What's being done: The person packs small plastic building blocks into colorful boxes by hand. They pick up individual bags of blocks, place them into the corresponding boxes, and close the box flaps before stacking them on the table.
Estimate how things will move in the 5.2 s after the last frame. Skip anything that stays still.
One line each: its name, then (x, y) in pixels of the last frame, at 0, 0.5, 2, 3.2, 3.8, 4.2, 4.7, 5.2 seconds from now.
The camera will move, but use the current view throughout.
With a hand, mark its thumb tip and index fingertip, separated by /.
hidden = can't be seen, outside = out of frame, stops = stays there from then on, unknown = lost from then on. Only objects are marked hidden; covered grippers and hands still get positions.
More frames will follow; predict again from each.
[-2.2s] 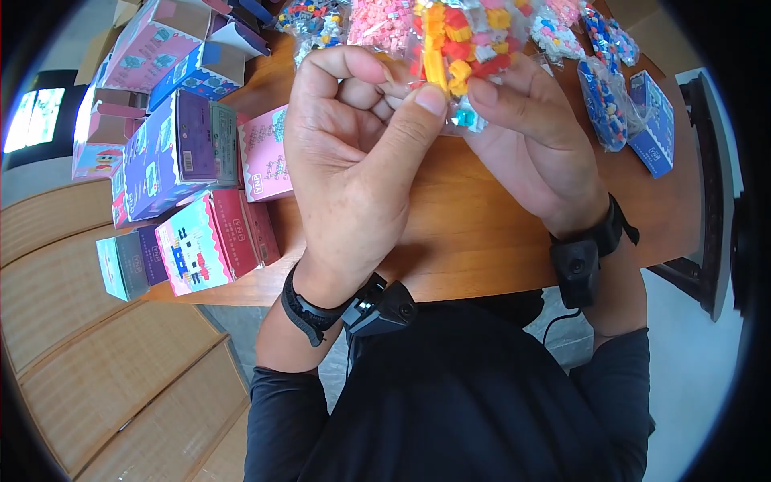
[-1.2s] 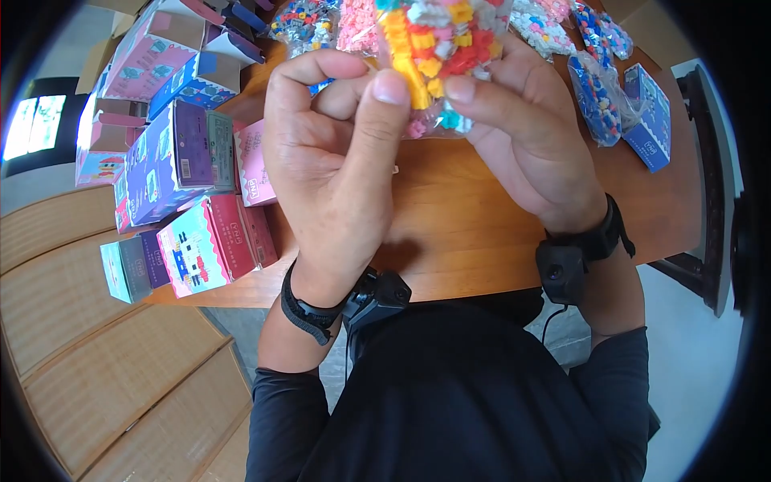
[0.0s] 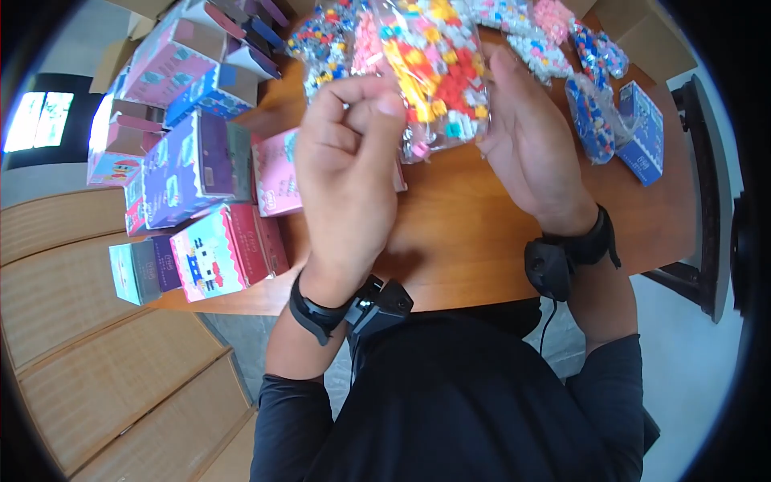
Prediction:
bag of red, yellow and multicolored blocks: (434, 70) (466, 101) (580, 266) (670, 300) (638, 292) (643, 252) (621, 300) hidden
pink toy box: (172, 65) (172, 65) (185, 53) (477, 272) (477, 280) (473, 279) (471, 269) (469, 296)
left hand: (390, 100)/(389, 92) (416, 112)/(415, 105) (161, 69)/(147, 36) (507, 378)/(506, 237) (487, 346)/(503, 246) (490, 337)/(480, 221) (488, 330)/(464, 223) (448, 379)/(423, 290)
right hand: (482, 73)/(453, 43) (493, 63)/(472, 55) (627, 216)/(592, 202) (712, 284)/(699, 243) (684, 263)/(666, 239) (697, 242)/(674, 206) (630, 318)/(649, 261) (526, 370)/(524, 331)

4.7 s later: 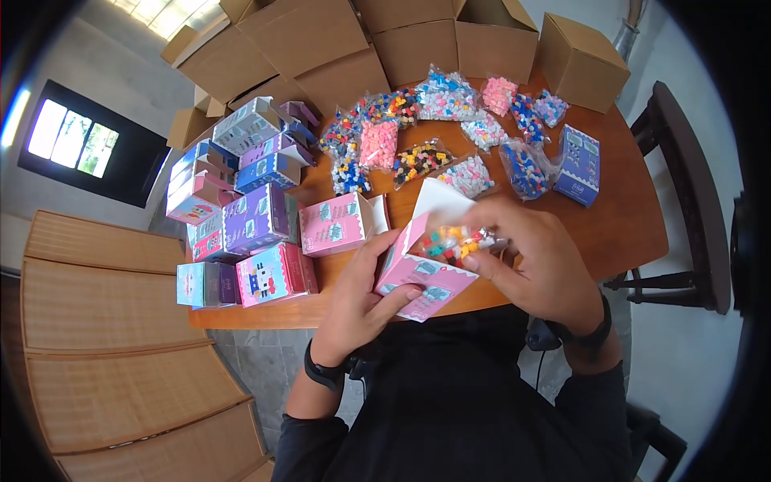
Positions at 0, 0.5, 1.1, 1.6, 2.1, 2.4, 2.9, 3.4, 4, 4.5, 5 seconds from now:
pink toy box: (424, 275) (414, 287) (370, 257) (408, 247) (413, 280) (407, 300) (386, 293) (380, 299) (369, 307) (295, 283) (259, 270)
left hand: (420, 292)/(398, 237) (398, 319)/(377, 262) (347, 281)/(341, 246) (378, 279)/(403, 254) (394, 315)/(349, 254) (394, 317)/(375, 269) (363, 311)/(335, 260) (357, 307)/(344, 266) (352, 311)/(341, 275) (290, 337)/(223, 305) (260, 300)/(226, 278)
right hand: (473, 257)/(469, 225) (440, 309)/(434, 286) (436, 259)/(441, 217) (427, 261)/(458, 201) (432, 278)/(463, 213) (419, 288)/(434, 240) (403, 276)/(402, 252) (394, 294)/(394, 257) (374, 298)/(355, 268) (310, 279)/(319, 275) (275, 274)/(300, 280)

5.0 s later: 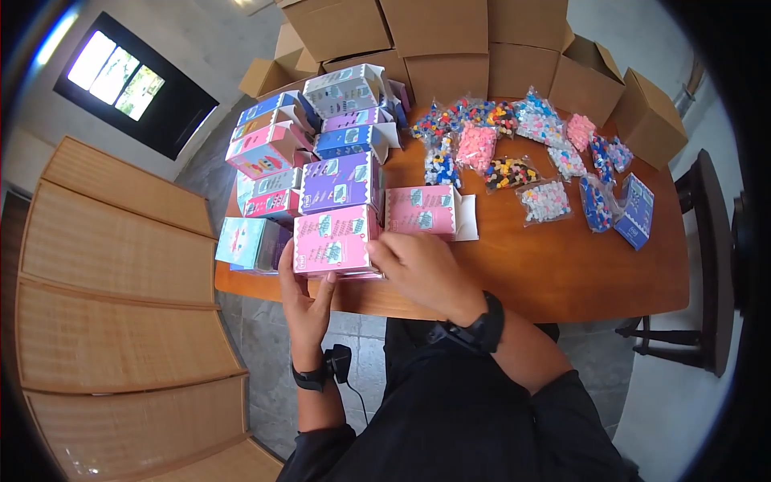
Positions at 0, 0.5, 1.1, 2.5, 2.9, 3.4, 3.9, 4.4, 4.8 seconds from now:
pink toy box: (422, 212) (418, 215) (471, 256) (488, 256) (498, 267) (496, 259) (488, 248) (506, 258) (509, 264)
large bag of pink blocks: (476, 147) (476, 147) (476, 147) (535, 245) (535, 260) (540, 243) (494, 246) hidden hidden
left hand: (333, 273)/(295, 241) (310, 277)/(280, 252) (476, 285)/(453, 222) (485, 278)/(484, 217) (494, 292)/(501, 228) (492, 283)/(490, 224) (505, 277)/(464, 218) (511, 282)/(478, 229) (504, 278)/(480, 229)
right hand: (372, 247)/(393, 260) (442, 228)/(452, 215) (502, 262)/(514, 254) (544, 245)/(533, 213) (547, 254)/(528, 220) (537, 249)/(552, 219) (544, 271)/(556, 246) (524, 272)/(534, 232) (536, 250)/(527, 236)

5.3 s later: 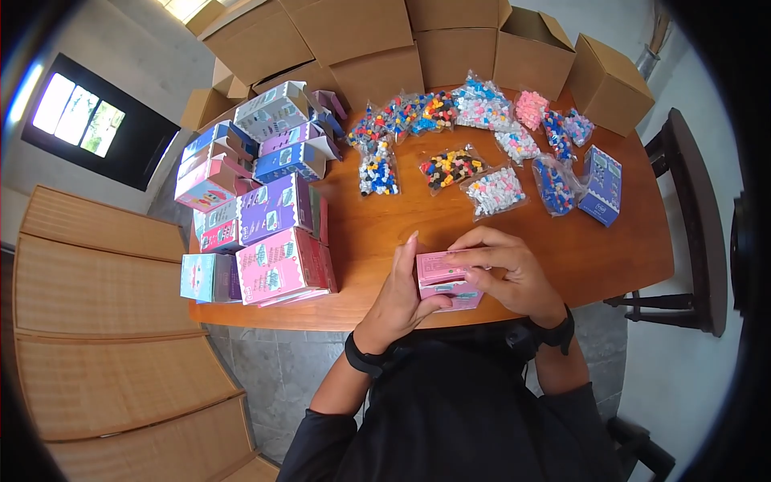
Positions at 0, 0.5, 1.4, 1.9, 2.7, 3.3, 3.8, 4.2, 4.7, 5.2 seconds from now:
pink toy box: (448, 281) (452, 283) (409, 296) (380, 222) (264, 255) stops
loose clear bag of blue blocks: (557, 184) (557, 184) (557, 184) (557, 184) (557, 184) (557, 185) (555, 205) (569, 210) stops
blue-purple cartoon toy box: (601, 186) (601, 186) (601, 186) (601, 186) (601, 186) (601, 186) (601, 186) (601, 178) (530, 221) (462, 284)
left hand: (453, 306)/(414, 235) (452, 307)/(435, 257) (388, 334)/(359, 297) (278, 314)/(238, 288) (250, 326)/(246, 301) (382, 342)/(362, 335) (454, 302)/(449, 276) (463, 310)/(461, 285) (495, 298)/(530, 255) (442, 303)/(459, 243)
right hand: (467, 271)/(454, 259) (468, 289)/(451, 277) (444, 302)/(457, 298) (427, 226)/(410, 211) (379, 228)/(394, 246) (569, 193)/(579, 175) (555, 232)/(557, 210) (592, 201)/(613, 172) (592, 229)/(549, 201) (508, 253)/(461, 269)

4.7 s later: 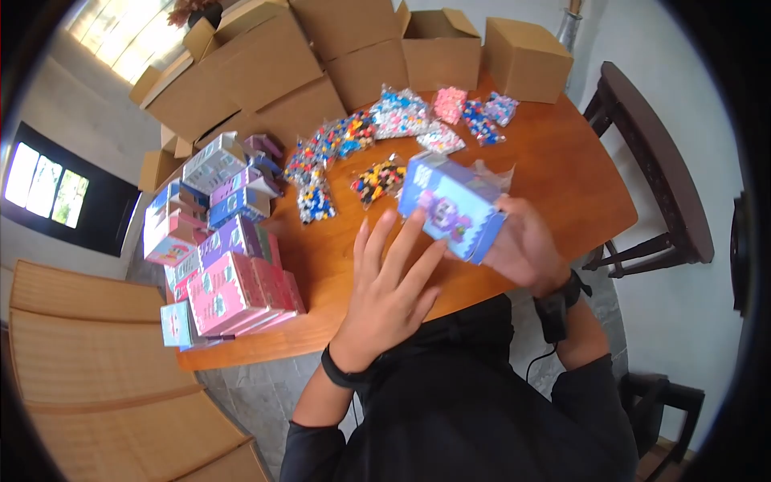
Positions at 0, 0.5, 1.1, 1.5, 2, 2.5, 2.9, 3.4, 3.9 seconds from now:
blue-purple cartoon toy box: (452, 208) (401, 283) (380, 263) (367, 264) (352, 258) (359, 264) (372, 273) (380, 272) (389, 281)
bag of black, white and purple blocks: hidden (405, 290) (390, 268) (391, 265) (400, 232) (405, 248) (427, 257) (424, 229) (448, 264)
left hand: (429, 288)/(443, 238) (383, 304)/(379, 245) (380, 293)/(353, 240) (374, 289)/(346, 239) (360, 285)/(325, 238) (362, 293)/(333, 244) (372, 301)/(358, 247) (385, 296)/(355, 245) (391, 306)/(376, 258)
right hand: (504, 197)/(461, 185) (426, 243)/(390, 268) (418, 261)/(412, 254) (403, 262)/(409, 253) (436, 215)/(443, 222) (434, 237)/(440, 237) (439, 231)/(454, 231) (463, 215)/(467, 223) (470, 242)/(477, 246)

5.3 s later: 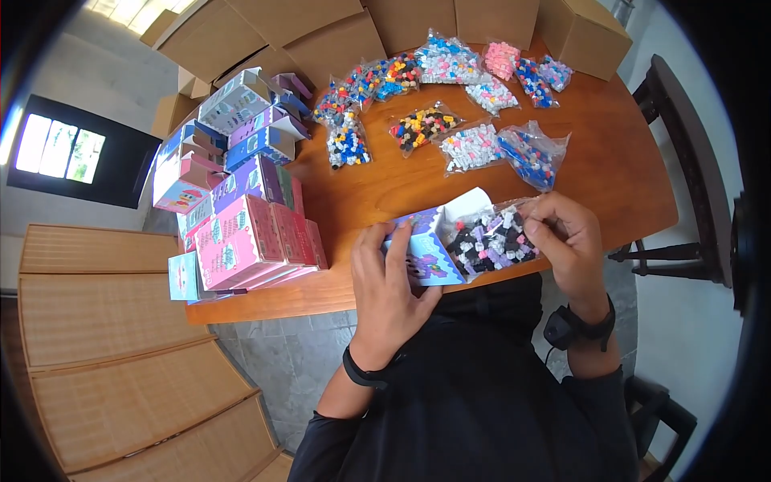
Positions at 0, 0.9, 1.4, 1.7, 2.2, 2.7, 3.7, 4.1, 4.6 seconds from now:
blue-purple cartoon toy box: (425, 248) (423, 241) (425, 235) (421, 226) (406, 231) (409, 230) (439, 218) stops
left hand: (430, 277)/(403, 223) (435, 269)/(408, 220) (439, 263)/(426, 213) (443, 257)/(427, 205) (425, 252)/(414, 208) (421, 251)/(418, 211) (454, 248)/(400, 202) (445, 242)/(397, 185) (439, 245)/(408, 191)
right hand: (530, 223)/(534, 228) (455, 263)/(444, 239) (463, 238)/(440, 207) (446, 235)/(435, 196) (453, 254)/(431, 200) (461, 236)/(439, 199) (471, 197)/(458, 168) (449, 201)/(435, 183) (454, 229)/(430, 204)

